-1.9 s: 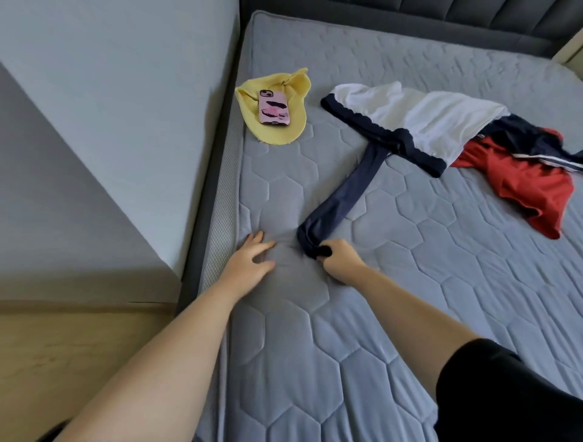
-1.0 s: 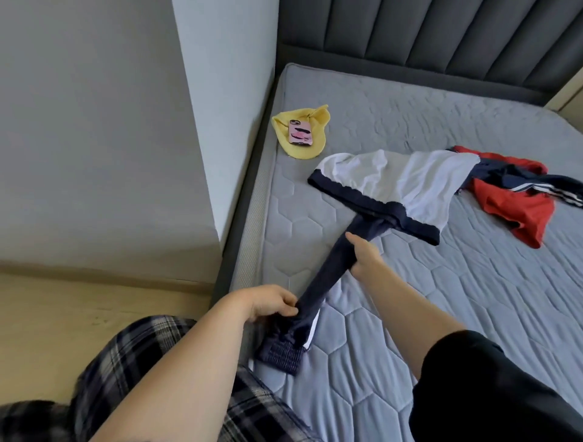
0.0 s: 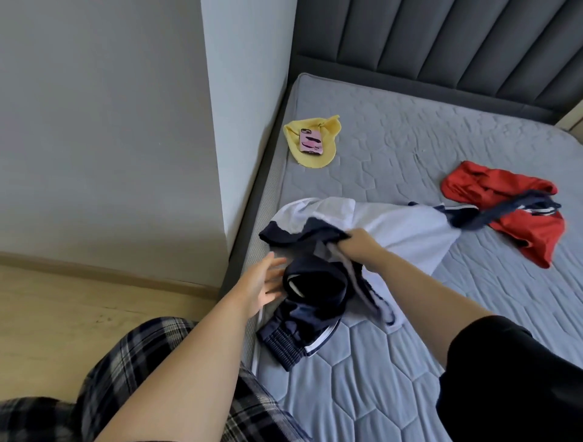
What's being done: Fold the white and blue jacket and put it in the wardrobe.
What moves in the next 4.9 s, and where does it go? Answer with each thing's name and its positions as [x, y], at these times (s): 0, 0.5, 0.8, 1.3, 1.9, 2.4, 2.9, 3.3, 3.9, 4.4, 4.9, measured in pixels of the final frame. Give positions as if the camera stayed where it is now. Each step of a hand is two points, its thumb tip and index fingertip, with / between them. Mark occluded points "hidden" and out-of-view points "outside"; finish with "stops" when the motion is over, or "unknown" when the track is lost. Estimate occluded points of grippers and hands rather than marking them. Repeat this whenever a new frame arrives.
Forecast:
white and navy zip jacket: [364, 242] [370, 228] [356, 237] [337, 256] [314, 266] [314, 274] [309, 273] [315, 224] outside hidden hidden
left hand: [275, 254]/[289, 260] [236, 257]/[240, 249] [240, 251]/[248, 247] [269, 244]/[262, 239] [284, 257]/[284, 256] [277, 251]/[271, 231] [274, 261]/[273, 224] [278, 168]/[265, 157] unknown
right hand: [339, 247]/[336, 251] [429, 218]/[429, 219] [361, 237]/[371, 199] [322, 202]/[319, 199] [377, 230]/[375, 218] [358, 268]/[348, 269] [286, 224]/[286, 219] [313, 121]/[298, 104] unknown

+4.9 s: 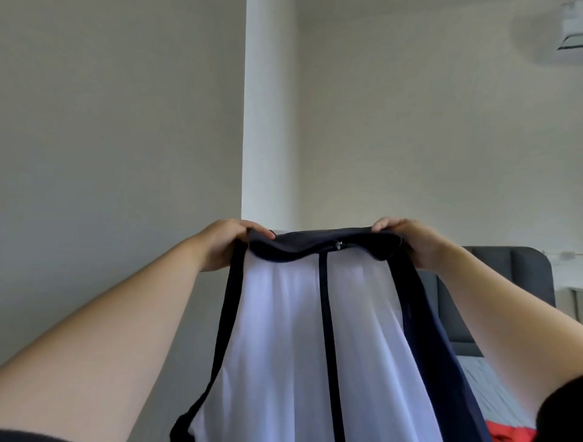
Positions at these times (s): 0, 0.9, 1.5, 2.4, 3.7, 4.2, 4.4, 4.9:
white and navy zip jacket: [323, 342] [312, 360] outside outside outside outside outside outside
left hand: [257, 240]/[275, 241] [266, 242]/[257, 235] [328, 316]/[311, 310] [335, 439]/[325, 419] outside outside outside outside
right hand: [377, 238]/[374, 234] [390, 232]/[398, 235] [431, 306]/[451, 309] outside/[403, 438] outside outside outside outside

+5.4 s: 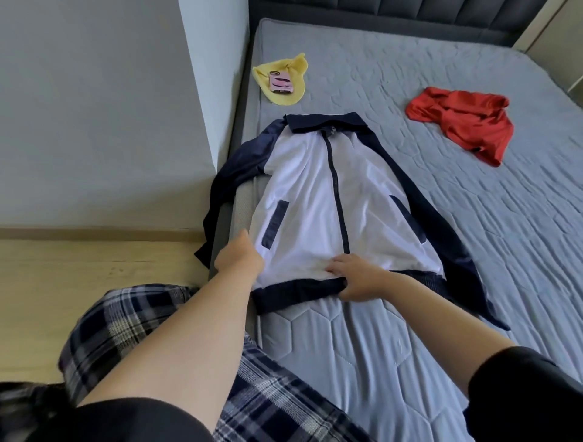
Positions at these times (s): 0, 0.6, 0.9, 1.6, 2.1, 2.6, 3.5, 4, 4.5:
white and navy zip jacket: [335, 202] [337, 205] [342, 203] [345, 208] [353, 208] [348, 209] [338, 212] [338, 211] [339, 218]
left hand: [259, 260]/[247, 244] [380, 305]/[391, 264] [369, 289]/[391, 260] [370, 299]/[365, 292] [372, 257]/[364, 269] [378, 303]/[361, 301] [393, 248]/[381, 216] [377, 246]/[373, 219] [297, 181]/[310, 187]
right hand: [335, 291]/[325, 270] [448, 268]/[456, 263] [508, 215]/[534, 190] [433, 268]/[424, 282] [428, 297]/[439, 257] [435, 320]/[420, 309] [466, 196]/[442, 206] [450, 153]/[459, 160] [368, 240]/[354, 233]

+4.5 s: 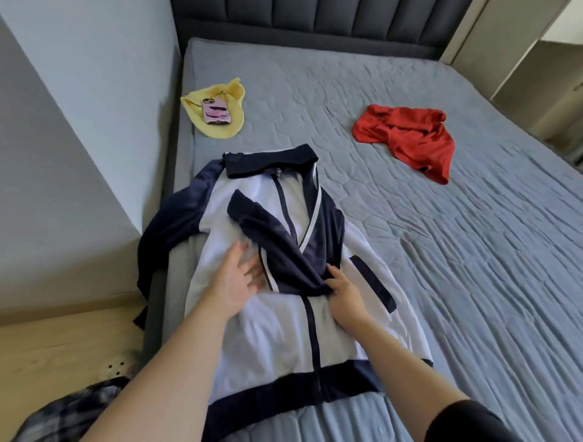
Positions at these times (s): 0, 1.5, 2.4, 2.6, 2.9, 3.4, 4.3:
white and navy zip jacket: [296, 273] [283, 278] [287, 277] [287, 281] [284, 283] [287, 283] [289, 279]
left hand: [240, 239]/[258, 242] [268, 297]/[259, 301] [254, 275]/[224, 277] [253, 244]/[256, 260] [230, 248]/[238, 255] [230, 289]/[232, 286] [224, 296]/[234, 294]
right hand: [331, 292]/[315, 284] [316, 279]/[320, 285] [284, 297]/[299, 299] [304, 257]/[318, 265] [296, 295]/[294, 288] [297, 337]/[291, 338] [318, 282]/[317, 278]

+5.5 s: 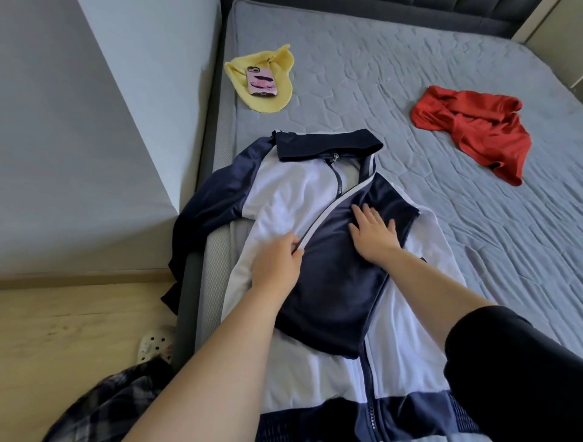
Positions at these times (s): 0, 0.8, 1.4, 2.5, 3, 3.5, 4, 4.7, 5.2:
white and navy zip jacket: [342, 278] [341, 255] [336, 257] [344, 279] [345, 284] [340, 276] [339, 274] [337, 270] [336, 267]
left hand: [298, 242]/[295, 239] [180, 228]/[183, 247] [137, 244]/[137, 244] [266, 263]/[273, 262] [247, 248]/[258, 238] [221, 218]/[244, 216] [216, 224]/[227, 220] [262, 219]/[270, 213] [263, 221]/[273, 217]
right hand: [351, 221]/[356, 203] [289, 228]/[305, 212] [289, 228]/[305, 212] [380, 266]/[364, 263] [325, 253]/[315, 263] [316, 202]/[322, 220] [311, 218]/[319, 212] [282, 169]/[294, 178] [316, 163]/[319, 170]

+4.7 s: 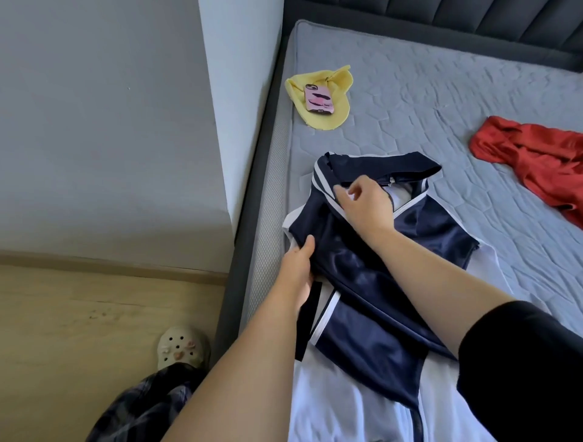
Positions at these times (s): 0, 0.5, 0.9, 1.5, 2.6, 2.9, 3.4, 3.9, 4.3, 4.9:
white and navy zip jacket: [387, 301] [383, 296] [386, 299] [403, 316] [460, 340] [424, 321] [410, 315] [410, 318] [387, 300] [386, 295]
left hand: [312, 237]/[319, 231] [312, 238]/[322, 235] [290, 216]/[310, 223] [364, 270]/[356, 268] [474, 236]/[478, 246] [486, 340]/[486, 351] [400, 306]/[397, 305] [349, 255]/[353, 252] [307, 240]/[305, 240] [352, 237]/[348, 208]
right hand: [339, 188]/[350, 199] [372, 185]/[373, 192] [371, 192]/[367, 209] [422, 294]/[436, 298] [559, 176]/outside [503, 277]/[503, 290] [498, 321]/[506, 321] [464, 309]/[484, 272] [388, 255]/[397, 235] [397, 234]/[405, 228]

